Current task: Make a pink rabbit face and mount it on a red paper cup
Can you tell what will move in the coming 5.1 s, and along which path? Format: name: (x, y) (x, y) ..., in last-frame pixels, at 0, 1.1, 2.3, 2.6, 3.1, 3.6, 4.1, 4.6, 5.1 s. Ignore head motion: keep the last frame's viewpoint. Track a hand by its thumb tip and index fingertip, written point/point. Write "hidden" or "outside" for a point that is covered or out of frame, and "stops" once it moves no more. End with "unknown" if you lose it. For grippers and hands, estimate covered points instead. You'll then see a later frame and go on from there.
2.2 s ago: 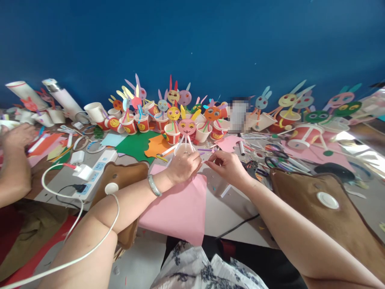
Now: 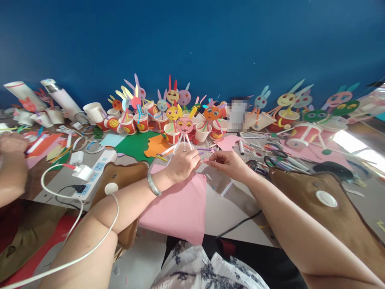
right hand: (203, 160)/(212, 166) (201, 163)/(207, 166) (204, 162)/(213, 165) (201, 163)/(204, 164) (201, 163)/(204, 164) (201, 160)/(206, 164) (200, 161)/(206, 164) (201, 162)/(201, 159) (212, 158)/(209, 155)

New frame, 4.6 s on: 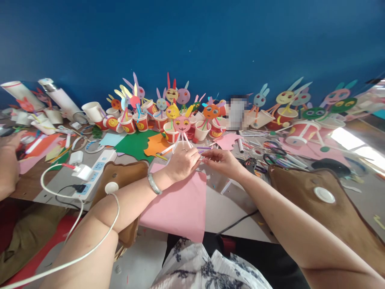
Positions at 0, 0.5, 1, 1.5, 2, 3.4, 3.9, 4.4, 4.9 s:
pink rabbit face on a red paper cup: (183, 137) (179, 137) (178, 138) (184, 136) (191, 134) (173, 126) (172, 121) (185, 129) (175, 123)
thin green stick: hidden hidden hidden hidden hidden (196, 150) (190, 149) (196, 163) (199, 163)
left hand: (201, 158)/(194, 162) (198, 157)/(196, 159) (192, 162)/(198, 157) (191, 157)/(200, 153) (192, 157)/(201, 145) (182, 144)/(193, 134) (180, 139)/(190, 130) (188, 146)/(200, 140) (184, 140)/(191, 130)
right hand: (201, 160)/(200, 157) (211, 156)/(209, 154) (212, 157)/(209, 154) (212, 157)/(209, 154) (214, 155)/(211, 154) (216, 153)/(210, 152) (195, 150)/(194, 150) (204, 164)/(202, 164) (210, 140)/(205, 137)

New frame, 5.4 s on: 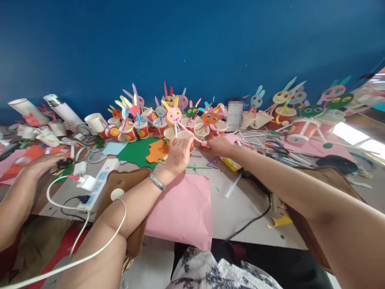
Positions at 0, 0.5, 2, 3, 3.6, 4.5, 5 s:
pink rabbit face on a red paper cup: (179, 130) (190, 132) (186, 132) (187, 132) (184, 129) (190, 132) (191, 131)
left hand: (184, 147)/(193, 138) (190, 153)/(201, 146) (190, 149)/(199, 144) (190, 150)/(200, 143) (188, 149)/(195, 133) (175, 143)/(177, 127) (190, 148)/(195, 143)
right hand: (202, 147)/(205, 148) (216, 149)/(213, 146) (220, 168)/(218, 169) (219, 176)/(214, 173) (196, 147)/(192, 139) (198, 146)/(194, 133) (202, 180)/(208, 177)

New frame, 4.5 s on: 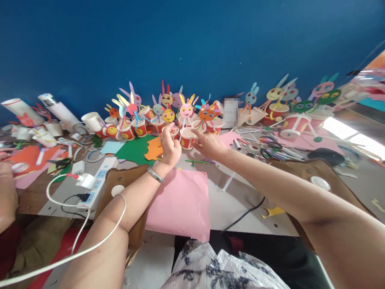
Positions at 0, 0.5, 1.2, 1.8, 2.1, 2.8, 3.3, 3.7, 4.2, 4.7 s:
large pink paper sheet: (180, 202) (180, 202) (170, 204) (178, 207) (178, 205) stops
small pink paper circle: hidden hidden (202, 179) hidden hidden hidden hidden (205, 176) (208, 171) (205, 170)
left hand: (173, 140)/(174, 124) (187, 144)/(193, 140) (197, 177)/(193, 178) (194, 183)/(193, 179) (198, 174)/(198, 171) (195, 175)/(196, 176) (198, 169)/(198, 169) (213, 174)/(205, 177) (210, 171)/(205, 173) (210, 168)/(201, 172)
right hand: (195, 143)/(191, 130) (200, 175)/(205, 173) (192, 225)/(189, 225) (203, 177)/(204, 177) (204, 177)/(204, 180) (203, 175)/(203, 177) (206, 174)/(207, 176) (216, 168)/(217, 172) (209, 176)/(214, 182) (211, 173)/(210, 173)

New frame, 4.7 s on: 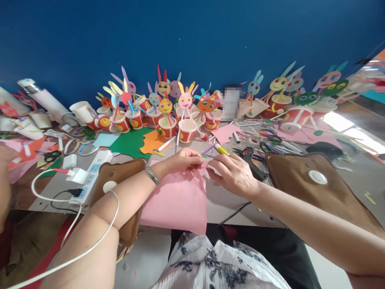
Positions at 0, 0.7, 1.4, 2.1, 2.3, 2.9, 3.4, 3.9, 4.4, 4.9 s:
small pink paper circle: (204, 165) (207, 166) (205, 169) (211, 161) (207, 170) (208, 171) (208, 171) (203, 173) (202, 174) (206, 171)
left hand: (209, 162)/(199, 166) (210, 163)/(204, 166) (209, 168)/(204, 171) (198, 174)/(204, 175) (196, 174)/(199, 177) (192, 173)/(193, 173) (194, 172)/(192, 175) (195, 175)/(204, 174) stops
right hand: (210, 167)/(208, 167) (211, 160)/(214, 164) (211, 164)/(211, 167) (210, 160)/(215, 163) (205, 169)/(212, 173) (206, 170)/(211, 173) (206, 169)/(213, 172) (208, 170)/(208, 173) (207, 170)/(208, 172) (222, 152)/(225, 150)

